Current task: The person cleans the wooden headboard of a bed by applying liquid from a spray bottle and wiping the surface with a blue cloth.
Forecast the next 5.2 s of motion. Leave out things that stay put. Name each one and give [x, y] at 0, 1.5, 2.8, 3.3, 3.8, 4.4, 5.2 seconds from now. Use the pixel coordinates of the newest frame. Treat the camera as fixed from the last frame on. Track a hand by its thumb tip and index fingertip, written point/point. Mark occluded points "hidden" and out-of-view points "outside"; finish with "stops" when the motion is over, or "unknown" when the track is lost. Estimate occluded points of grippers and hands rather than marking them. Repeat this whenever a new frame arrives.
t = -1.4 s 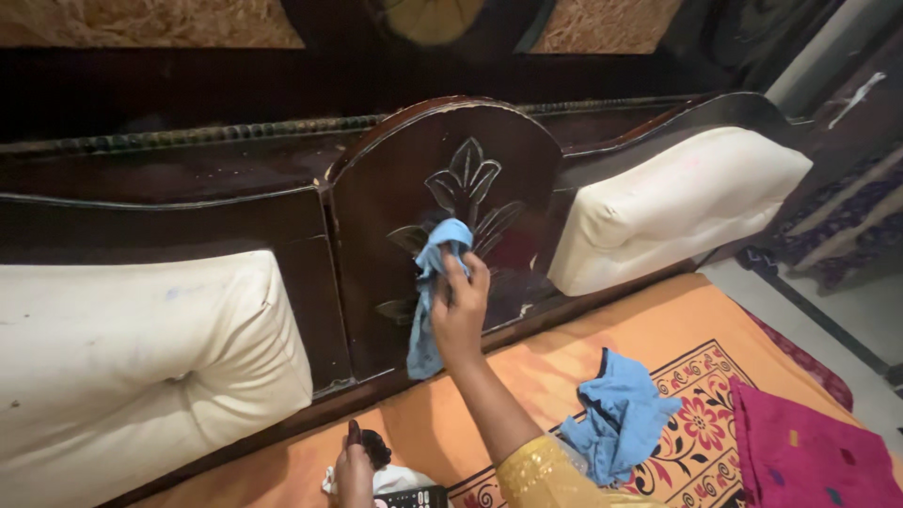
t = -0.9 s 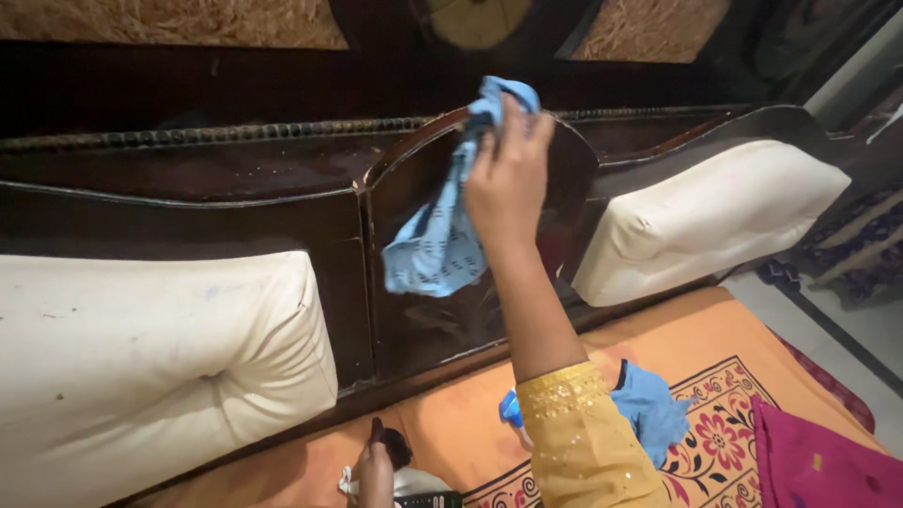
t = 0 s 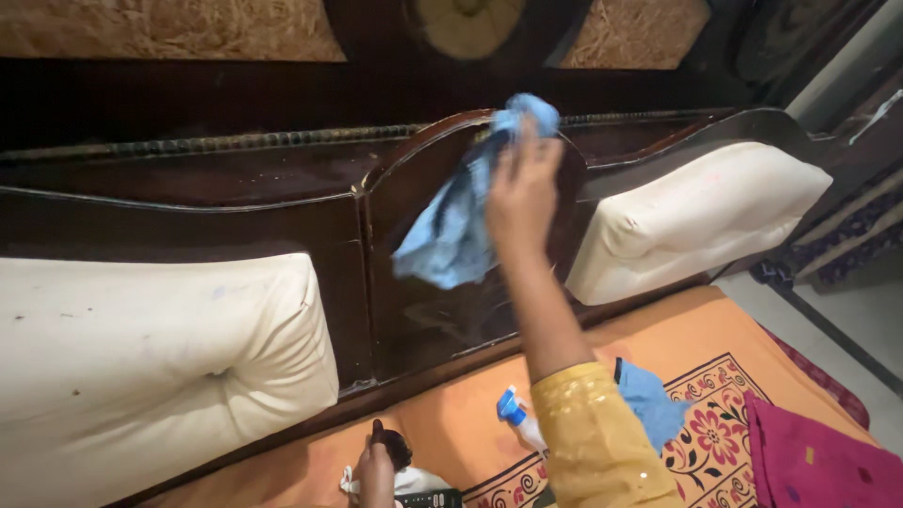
light blue patterned cloth: [463, 212] [503, 254] [486, 253] [479, 254] [479, 264] [477, 276] [481, 257]
right hand: [506, 151]/[526, 113] [539, 211]/[555, 182] [512, 171]/[516, 166] [510, 176]/[516, 169] [502, 191]/[506, 182] [495, 205]/[496, 189] [508, 183]/[512, 172]

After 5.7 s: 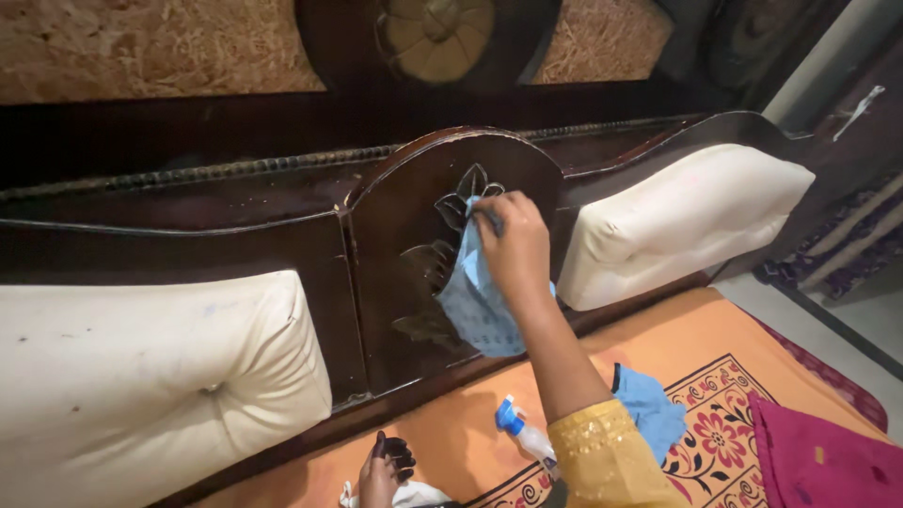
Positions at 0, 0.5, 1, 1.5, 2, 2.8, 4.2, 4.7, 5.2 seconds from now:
light blue patterned cloth: [478, 286] [470, 292] [457, 269] [484, 341] [509, 396] [454, 442] [449, 344] [492, 328] [500, 355]
left hand: [378, 427]/[402, 436] [379, 426]/[403, 435] [379, 426]/[402, 434] [376, 439]/[394, 442] [415, 381]/[416, 369] [411, 374]/[425, 369] [456, 318]/[424, 282] [477, 293]/[429, 273] [487, 319]/[445, 291]
right hand: [479, 215]/[479, 206] [480, 222]/[480, 212] [474, 196]/[476, 186] [507, 288]/[502, 277] [541, 336]/[532, 321] [489, 394]/[481, 379] [518, 385]/[521, 359] [528, 386]/[523, 360] [543, 382]/[539, 364]

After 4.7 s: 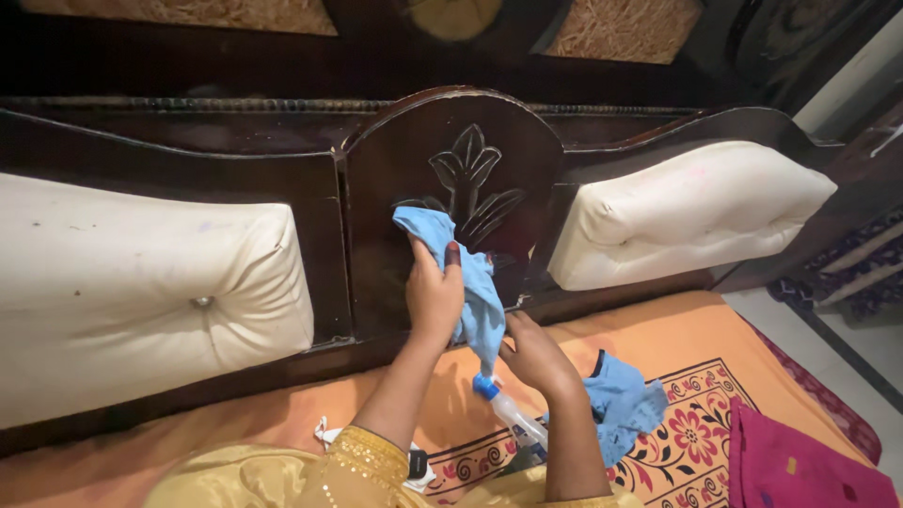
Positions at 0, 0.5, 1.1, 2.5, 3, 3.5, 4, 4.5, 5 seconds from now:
light blue patterned cloth: [466, 279] [472, 308] [440, 300] [440, 323] [427, 275] [440, 282] [423, 311] [412, 310] [411, 304]
left hand: [455, 244]/[413, 221] [463, 273]/[428, 243] [449, 280]/[452, 241] [385, 261]/[375, 226] stops
right hand: [496, 343]/[496, 319] [510, 339]/[509, 324] [506, 333]/[510, 315] [460, 276]/[470, 261] [432, 260]/[442, 226] [434, 268]/[421, 235] [413, 261]/[427, 247] [416, 238]/[425, 234] [407, 257]/[413, 243]

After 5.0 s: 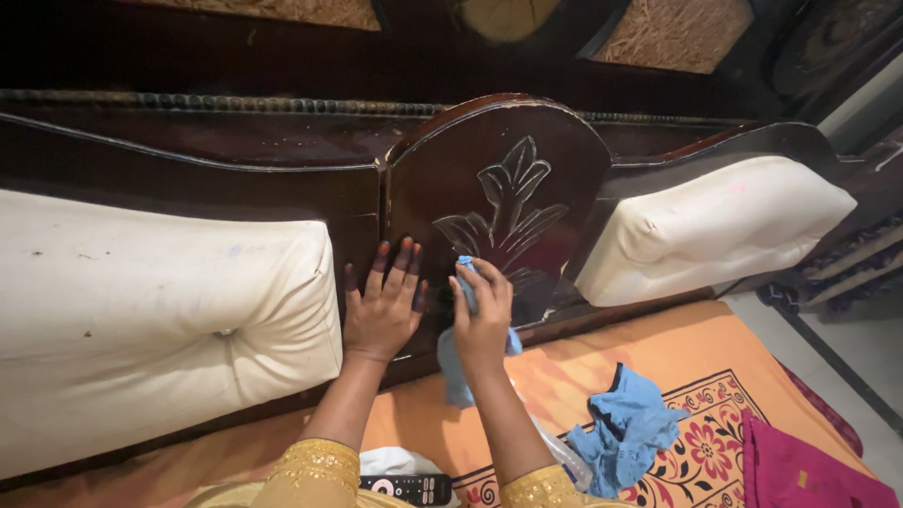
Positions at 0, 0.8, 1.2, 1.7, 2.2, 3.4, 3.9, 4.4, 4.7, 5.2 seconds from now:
light blue patterned cloth: [460, 336] [476, 325] [471, 351] [484, 369] [515, 324] [502, 375] [492, 377] [484, 378] [484, 361] [495, 346]
right hand: [454, 283]/[462, 268] [461, 262]/[465, 253] [472, 274]/[475, 266] [511, 291]/[512, 284] [552, 244]/[550, 242] [501, 293]/[504, 288] [517, 306]/[510, 299] [513, 316]/[509, 310] [516, 295]/[517, 290] [529, 274]/[531, 272]

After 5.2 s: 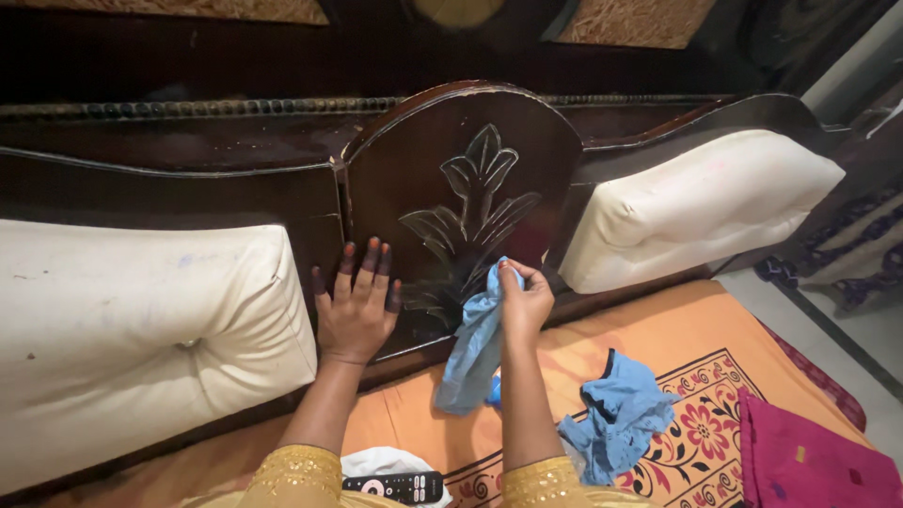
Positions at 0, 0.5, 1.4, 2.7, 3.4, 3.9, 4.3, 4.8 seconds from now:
light blue patterned cloth: [476, 339] [478, 354] [502, 353] [495, 363] [479, 374] [479, 375] [465, 384] [484, 350]
right hand: [506, 264]/[508, 262] [485, 278]/[490, 277] [509, 272]/[512, 267] [509, 284]/[513, 280] [481, 302]/[485, 298] [488, 299]/[491, 297] [456, 329]/[462, 328] [515, 289]/[531, 280]

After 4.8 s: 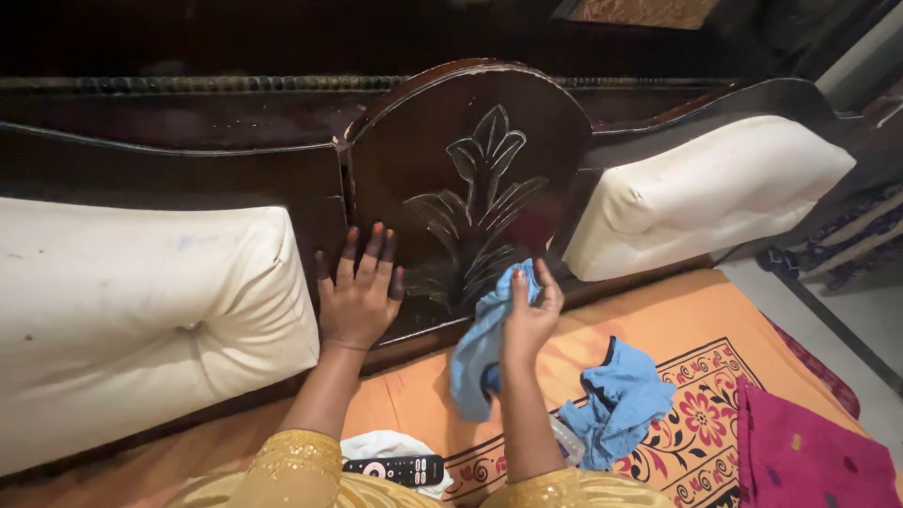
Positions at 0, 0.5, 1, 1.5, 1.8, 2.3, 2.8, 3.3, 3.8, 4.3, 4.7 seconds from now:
light blue patterned cloth: [488, 336] [443, 349] [457, 311] [465, 279] [492, 260] [508, 205] [456, 305] [493, 256] [458, 273] [476, 267] [497, 215]
right hand: [520, 275]/[536, 266] [456, 315]/[470, 300] [504, 266]/[523, 249] [421, 295]/[428, 263] [468, 236]/[504, 208] [500, 170]/[525, 129] [462, 272]/[508, 256] [500, 227]/[529, 197] [441, 255]/[476, 222] [499, 226]/[546, 209] [498, 168]/[541, 130]

